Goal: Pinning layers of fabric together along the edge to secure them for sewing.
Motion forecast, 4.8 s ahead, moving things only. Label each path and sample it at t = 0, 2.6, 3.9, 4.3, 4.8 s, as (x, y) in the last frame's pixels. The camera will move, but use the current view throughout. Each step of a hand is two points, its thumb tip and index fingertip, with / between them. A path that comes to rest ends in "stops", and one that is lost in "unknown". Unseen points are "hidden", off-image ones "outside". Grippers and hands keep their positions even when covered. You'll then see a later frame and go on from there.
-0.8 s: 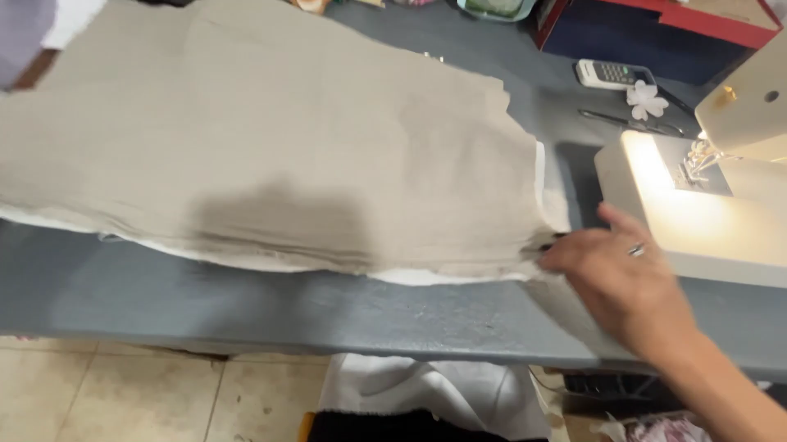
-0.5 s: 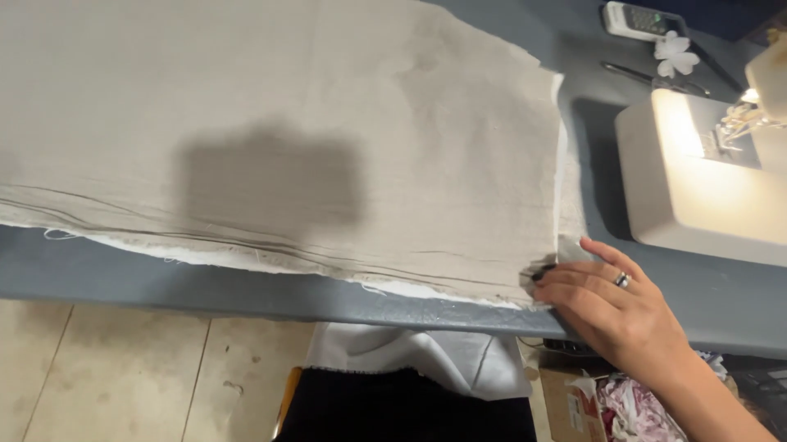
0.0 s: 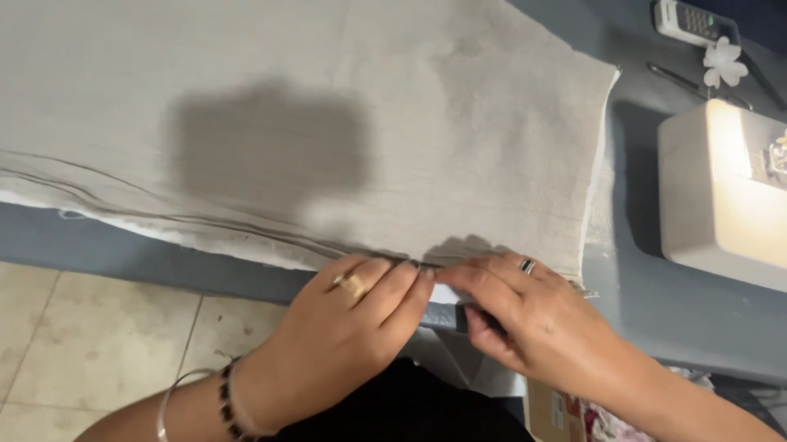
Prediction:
grey fabric layered with white lining: (295, 123) (362, 118) (295, 132) (257, 101) (240, 101)
sequined pincushion: hidden hidden hidden (516, 122) (599, 38)
right hand: (474, 312)/(445, 278) (582, 312)/(589, 296) (608, 94)/(640, 25) (504, 155)/(507, 58) (303, 215)/(288, 95)

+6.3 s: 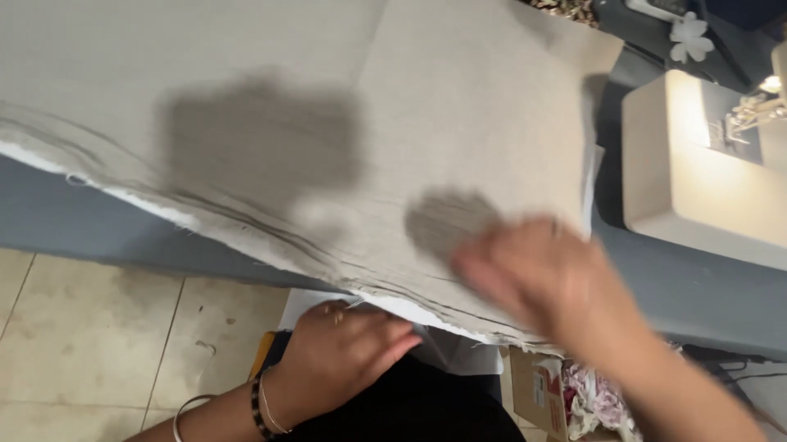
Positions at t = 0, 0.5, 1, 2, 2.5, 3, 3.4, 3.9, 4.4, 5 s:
grey fabric layered with white lining: (320, 123) (296, 127) (299, 133) (312, 142) (315, 151) (329, 151) (335, 154) (290, 127) (329, 118) (290, 128)
left hand: (419, 347)/(411, 337) (400, 318)/(404, 337) (403, 317)/(402, 339) (398, 319)/(400, 327) (375, 334)/(387, 322) (395, 327)/(404, 312) (392, 337)/(404, 322) (415, 372)/(420, 339) (281, 274)/(299, 281) (237, 261)/(243, 274)
right hand: (472, 251)/(481, 266) (445, 351)/(411, 296) (414, 306)/(415, 298) (419, 310)/(426, 301) (436, 326)/(430, 306) (424, 361)/(436, 315) (471, 347)/(459, 336) (437, 339)/(439, 317) (492, 270)/(486, 252) (398, 318)/(372, 286)

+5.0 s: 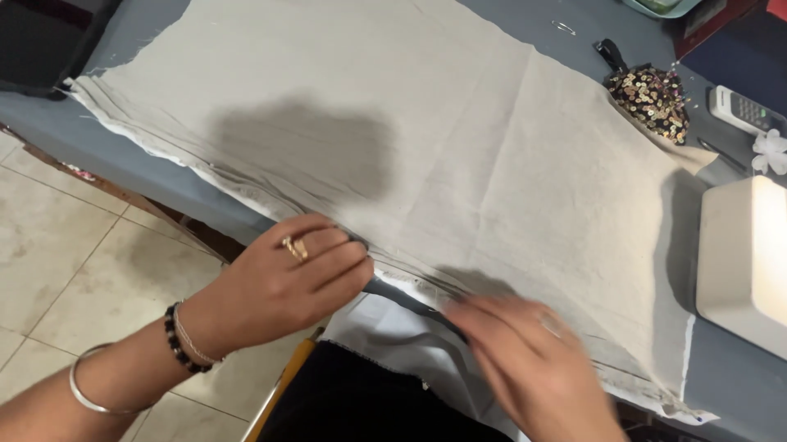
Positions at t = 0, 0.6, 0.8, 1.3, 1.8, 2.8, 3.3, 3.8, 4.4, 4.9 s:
grey fabric layered with white lining: (424, 160) (386, 142) (380, 144) (378, 153) (389, 148) (411, 171) (404, 163) (411, 164) (431, 152) (434, 156)
left hand: (359, 259)/(360, 271) (339, 272)/(348, 259) (344, 247)/(351, 243) (349, 254)/(349, 259) (329, 250)/(352, 270) (404, 305)/(401, 300) (388, 269)/(422, 270) (422, 300)/(449, 296) (481, 315)/(479, 300) (485, 304)/(477, 312)
right hand: (475, 343)/(460, 308) (398, 287)/(394, 284) (400, 283)/(398, 281) (399, 291)/(396, 288) (424, 302)/(398, 261) (458, 328)/(450, 322) (462, 325)/(464, 306) (480, 330)/(479, 304) (520, 319)/(515, 289) (497, 326)/(513, 318)

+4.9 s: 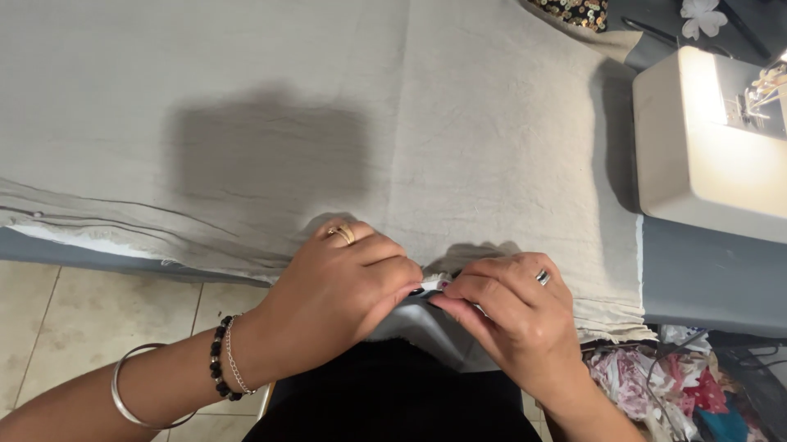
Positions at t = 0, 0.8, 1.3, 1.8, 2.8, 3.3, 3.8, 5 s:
grey fabric layered with white lining: (314, 129) (291, 130) (286, 129) (274, 125) (300, 140) (302, 142) (272, 121) (259, 140)
left hand: (414, 280)/(409, 290) (407, 305)/(404, 300) (362, 307)/(364, 307) (342, 306)/(348, 306) (328, 307)/(342, 298) (334, 308)/(342, 302) (358, 315)/(345, 281) (313, 292)/(319, 292)
right hand: (436, 297)/(449, 285) (511, 324)/(521, 322) unknown

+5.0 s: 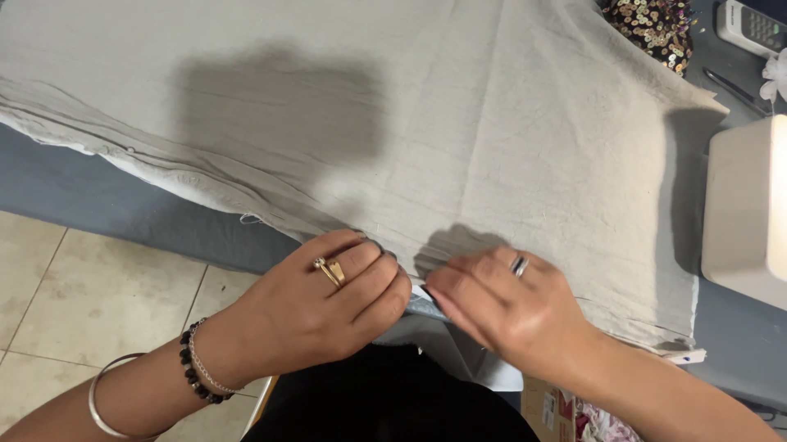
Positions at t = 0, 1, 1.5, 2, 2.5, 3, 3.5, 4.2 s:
grey fabric layered with white lining: (363, 117) (352, 124) (360, 124) (382, 144) (390, 143) (386, 141) (376, 141) (392, 136)
left hand: (395, 279)/(399, 280) (384, 292)/(390, 279) (410, 344)/(436, 307) (432, 320)/(454, 295) (422, 337)/(469, 308) (426, 327)/(476, 301) (419, 328)/(468, 300) (367, 278)/(399, 283)
right hand: (429, 289)/(437, 277) (444, 293)/(433, 287) (460, 312)/(442, 303) (495, 328)/(487, 305) outside/(508, 441) outside outside (450, 290)/(446, 282)

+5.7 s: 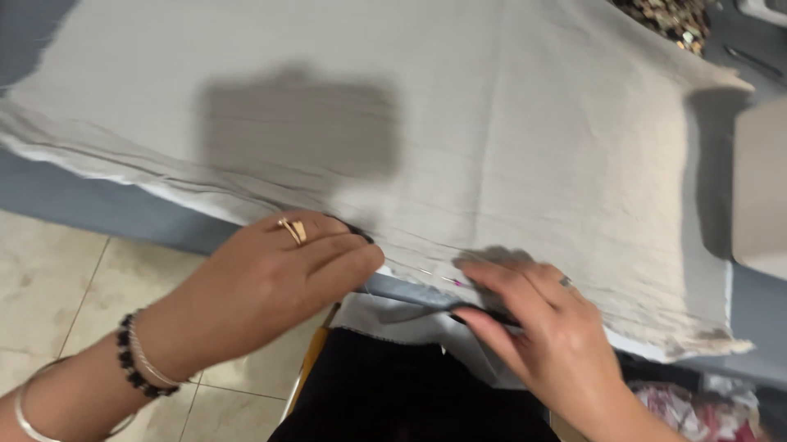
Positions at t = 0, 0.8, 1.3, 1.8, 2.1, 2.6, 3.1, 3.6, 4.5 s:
grey fabric layered with white lining: (387, 129) (341, 103) (351, 107) (362, 111) (366, 112) (364, 110) (365, 112) (369, 122) (351, 124)
left hand: (355, 266)/(367, 267) (221, 235)/(235, 231) (276, 209)/(287, 216) (306, 234)/(306, 217) (308, 206)/(294, 219) (250, 236)/(278, 233) (317, 236)/(351, 227) (308, 220)/(330, 236) (318, 248)/(330, 247)
right hand: (456, 319)/(466, 271) (334, 236)/(313, 213) (314, 239)/(318, 220) (334, 221)/(325, 218) (323, 245)/(320, 231) unknown

